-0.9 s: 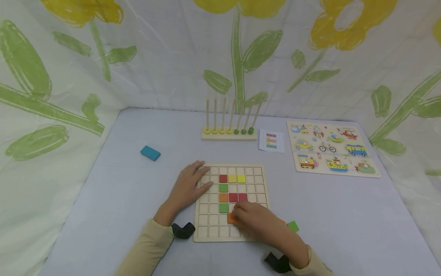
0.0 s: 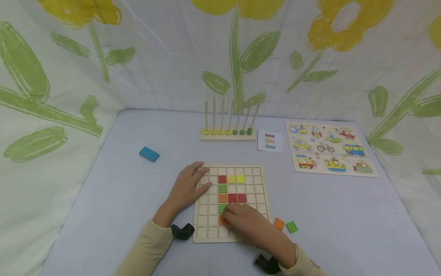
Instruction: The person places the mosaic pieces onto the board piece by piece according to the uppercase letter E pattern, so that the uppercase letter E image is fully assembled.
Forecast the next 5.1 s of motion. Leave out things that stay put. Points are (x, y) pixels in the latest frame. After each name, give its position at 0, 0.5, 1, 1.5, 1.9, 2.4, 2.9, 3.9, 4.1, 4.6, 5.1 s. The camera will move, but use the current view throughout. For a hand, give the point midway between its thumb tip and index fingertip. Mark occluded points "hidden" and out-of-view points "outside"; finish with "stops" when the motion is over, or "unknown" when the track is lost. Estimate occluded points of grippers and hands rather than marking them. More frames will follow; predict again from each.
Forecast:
green square mosaic tile: (291, 227) (291, 227) (292, 227) (292, 227) (290, 223) (281, 216) (247, 216) (234, 219) stops
right hand: (220, 223) (222, 223) (270, 222) (288, 229) (287, 227) (279, 220) (245, 220) (231, 223) (231, 223) (249, 213) (273, 227)

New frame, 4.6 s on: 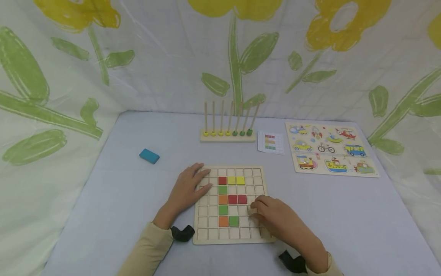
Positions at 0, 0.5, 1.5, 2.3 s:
orange square mosaic tile: (279, 225) (279, 225) (274, 216) (244, 221)
right hand: (249, 214) (273, 228) (270, 220) (241, 224)

